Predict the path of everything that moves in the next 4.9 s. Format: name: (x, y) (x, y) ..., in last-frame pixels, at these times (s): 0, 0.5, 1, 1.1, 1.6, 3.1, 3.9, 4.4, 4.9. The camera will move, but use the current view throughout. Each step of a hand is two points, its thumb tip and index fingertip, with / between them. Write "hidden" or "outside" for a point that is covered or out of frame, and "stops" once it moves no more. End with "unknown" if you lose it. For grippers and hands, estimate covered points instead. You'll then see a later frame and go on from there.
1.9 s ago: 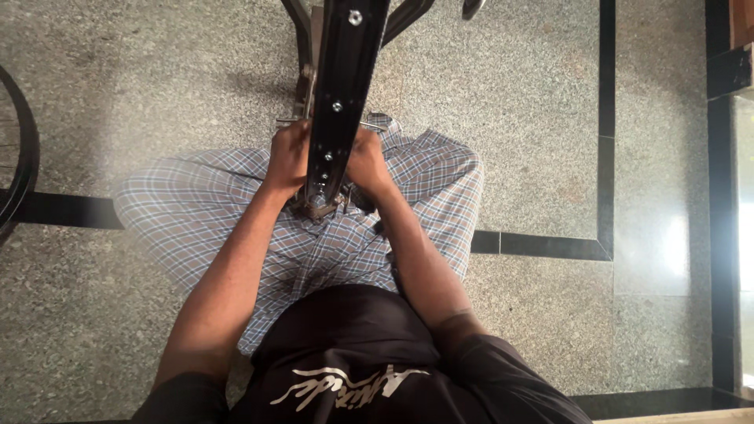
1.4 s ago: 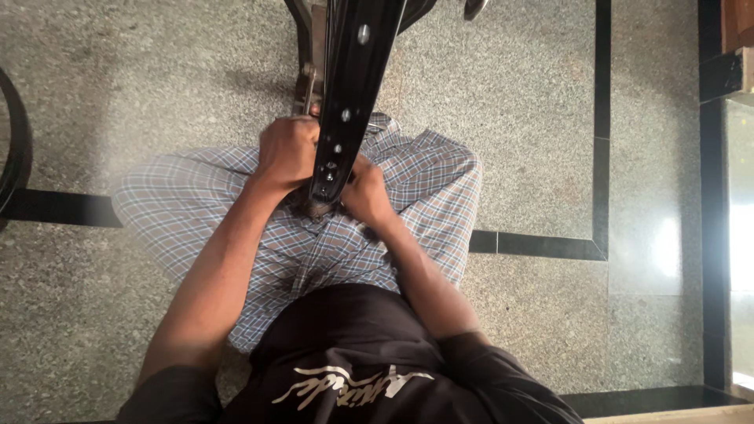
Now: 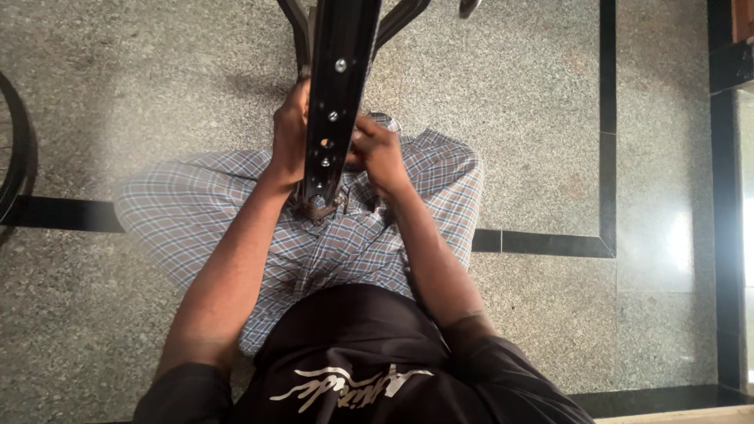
black spoked bicycle wheel: (336, 94) (361, 91) (371, 92) (372, 90) (381, 84) hidden (341, 96) stops
small metal ring spoke wrench: hidden hidden hidden hidden (331, 174) (394, 132) (373, 136) (377, 138) (377, 140)
left hand: (342, 113)/(329, 79) (325, 138)/(318, 106) (339, 149)/(332, 143) (342, 150)/(328, 144) (326, 165)/(317, 166) unknown
right hand: (352, 133)/(341, 117) (339, 140)/(336, 130) (344, 147)/(344, 135) (343, 149)/(343, 136) (339, 199)/(338, 188) (394, 139)/(397, 116) (378, 134)/(376, 121) (381, 140)/(382, 126) (380, 139)/(381, 125)

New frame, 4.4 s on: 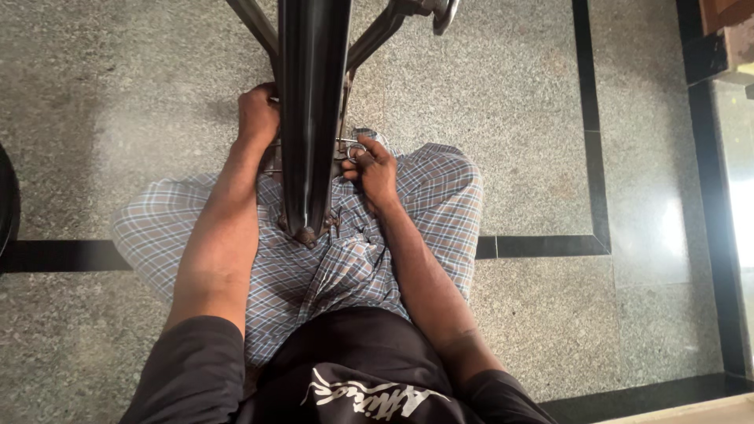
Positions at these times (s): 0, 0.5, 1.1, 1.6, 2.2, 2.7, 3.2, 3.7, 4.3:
black spoked bicycle wheel: (312, 112) (311, 113) (311, 117) (309, 118) (319, 119) (302, 122) (294, 122) (299, 121) (300, 119)
small metal ring spoke wrench: (356, 151) (356, 153) (360, 150) (360, 145) (347, 170) hidden hidden hidden hidden
left hand: (279, 99)/(284, 86) (286, 93)/(284, 86) (289, 88)/(284, 87) (284, 90)/(283, 88) (284, 97)/(283, 87) (287, 91)/(287, 92) (295, 87)/(296, 93) (292, 92)/(283, 105) (289, 91)/(282, 109)
right hand: (359, 152)/(359, 138) (358, 151)/(358, 137) (367, 148)/(368, 133) (366, 146)/(369, 129) (346, 169)/(342, 157) (340, 192)/(333, 180) (326, 203)/(325, 182) stops

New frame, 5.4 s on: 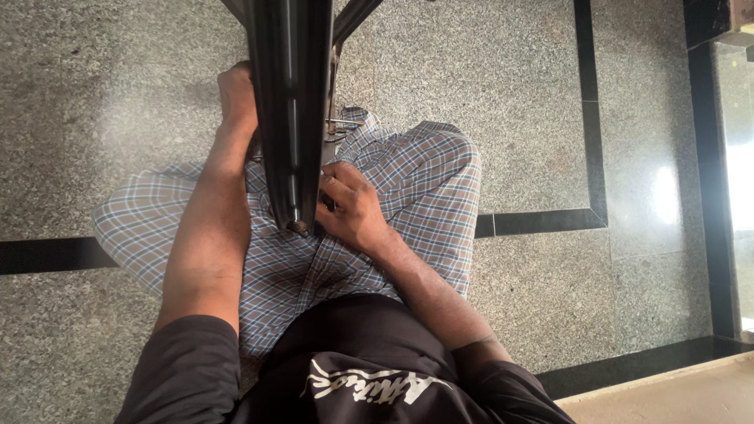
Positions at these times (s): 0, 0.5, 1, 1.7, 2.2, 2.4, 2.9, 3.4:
black spoked bicycle wheel: (292, 108) (299, 109) (289, 109) (293, 109) (281, 104) stops
small metal ring spoke wrench: hidden hidden hidden hidden (322, 205) (319, 205) (322, 203) (318, 182)
left hand: (267, 70)/(265, 87) (271, 69)/(267, 71) (271, 70)/(264, 89) (271, 68)/(267, 88) (285, 76)/(277, 80) (271, 65)/(277, 69) (298, 88)/(278, 84) (287, 84)/(275, 86)
right hand: (311, 198)/(311, 175) (310, 198)/(310, 177) (308, 198)/(312, 173) (309, 197)/(313, 184) (313, 249)/(322, 216) (305, 251)/(315, 214) (312, 225)/(315, 214) (313, 208)/(311, 198)

